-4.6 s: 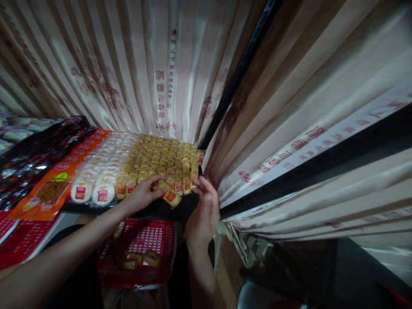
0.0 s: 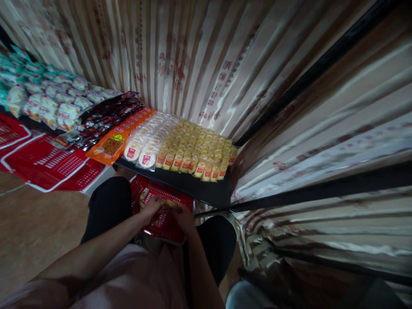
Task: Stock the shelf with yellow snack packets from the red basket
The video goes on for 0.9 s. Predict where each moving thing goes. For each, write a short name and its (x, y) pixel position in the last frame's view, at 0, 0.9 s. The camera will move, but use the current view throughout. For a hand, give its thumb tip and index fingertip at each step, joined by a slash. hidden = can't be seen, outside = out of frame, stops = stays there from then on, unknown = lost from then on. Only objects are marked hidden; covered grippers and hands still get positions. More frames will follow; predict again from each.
yellow snack packet: (171, 204) (185, 203)
left hand: (170, 200)/(166, 201) (178, 204)/(176, 196)
right hand: (173, 211)/(170, 201) (185, 210)/(194, 193)

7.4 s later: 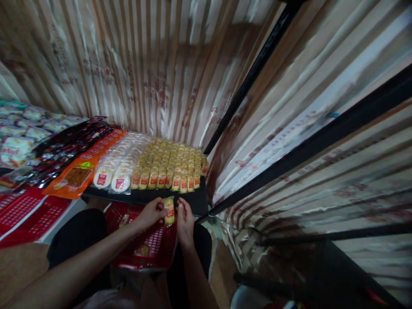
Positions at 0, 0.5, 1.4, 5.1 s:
yellow snack packet: (169, 210) (193, 179) (204, 167) (205, 174)
left hand: (171, 210)/(165, 209) (191, 179)/(191, 171) (206, 172)/(205, 169) (143, 226)/(143, 219)
right hand: (181, 205)/(180, 199) (194, 188)/(199, 182) (191, 188)/(196, 182) (149, 225)/(151, 224)

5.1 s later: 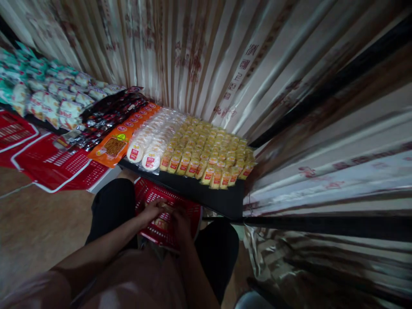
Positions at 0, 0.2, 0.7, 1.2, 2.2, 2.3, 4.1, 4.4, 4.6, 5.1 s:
yellow snack packet: (167, 207) (167, 207) (179, 203) (209, 183) (249, 174) (249, 173) (246, 178) stops
yellow snack packet: (160, 224) (160, 224) (160, 224) (160, 224) hidden hidden hidden hidden (164, 223) (175, 216)
left hand: (168, 210)/(168, 202) (167, 208)/(167, 201) (179, 202)/(177, 193) (214, 182)/(212, 170) (250, 176)/(258, 174) (250, 176)/(258, 174) unknown
right hand: (174, 210)/(175, 209) (174, 215)/(176, 212) (185, 218)/(182, 217) (231, 193)/(240, 185) (236, 189)/(247, 183) (235, 189)/(247, 182) unknown

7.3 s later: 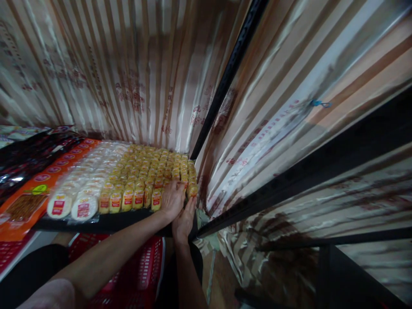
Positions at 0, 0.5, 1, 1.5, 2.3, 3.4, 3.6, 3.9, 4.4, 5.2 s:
yellow snack packet: hidden hidden hidden hidden hidden (175, 198) (174, 199) (173, 201) (182, 200) (186, 190)
right hand: (182, 209)/(190, 197) (183, 210)/(192, 197) (181, 209)/(191, 196) (180, 208)/(188, 196) (183, 210)/(187, 197) (174, 207)/(180, 198) (176, 207)/(179, 200) (175, 207)/(177, 201) (184, 209)/(186, 204) (184, 214)/(192, 201)

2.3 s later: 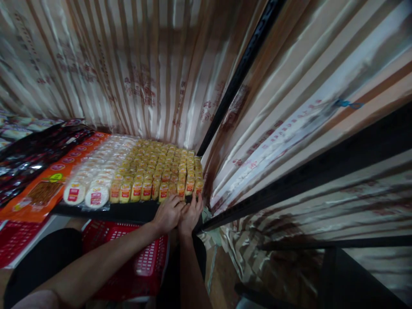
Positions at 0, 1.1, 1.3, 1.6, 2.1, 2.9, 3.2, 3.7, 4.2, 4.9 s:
yellow snack packet: hidden (181, 192) (180, 193) (180, 195) (189, 195) (192, 185) (191, 184) (190, 187) stops
yellow snack packet: hidden (171, 196) (171, 196) (171, 196) (171, 196) (171, 196) (171, 196) (171, 196) (175, 201) (179, 197)
left hand: (182, 208)/(187, 206) (158, 228)/(169, 228) (166, 213)/(175, 207) (173, 201)/(180, 194) (186, 195)/(185, 184) (196, 192)/(198, 189) (192, 194)/(195, 188) (170, 205)/(180, 194) (176, 197)/(178, 198) (175, 193)/(188, 191)
right hand: (190, 204)/(193, 192) (180, 200)/(187, 193) (182, 201)/(186, 194) (182, 201)/(184, 195) (190, 203)/(192, 198) (191, 208)/(198, 196) stops

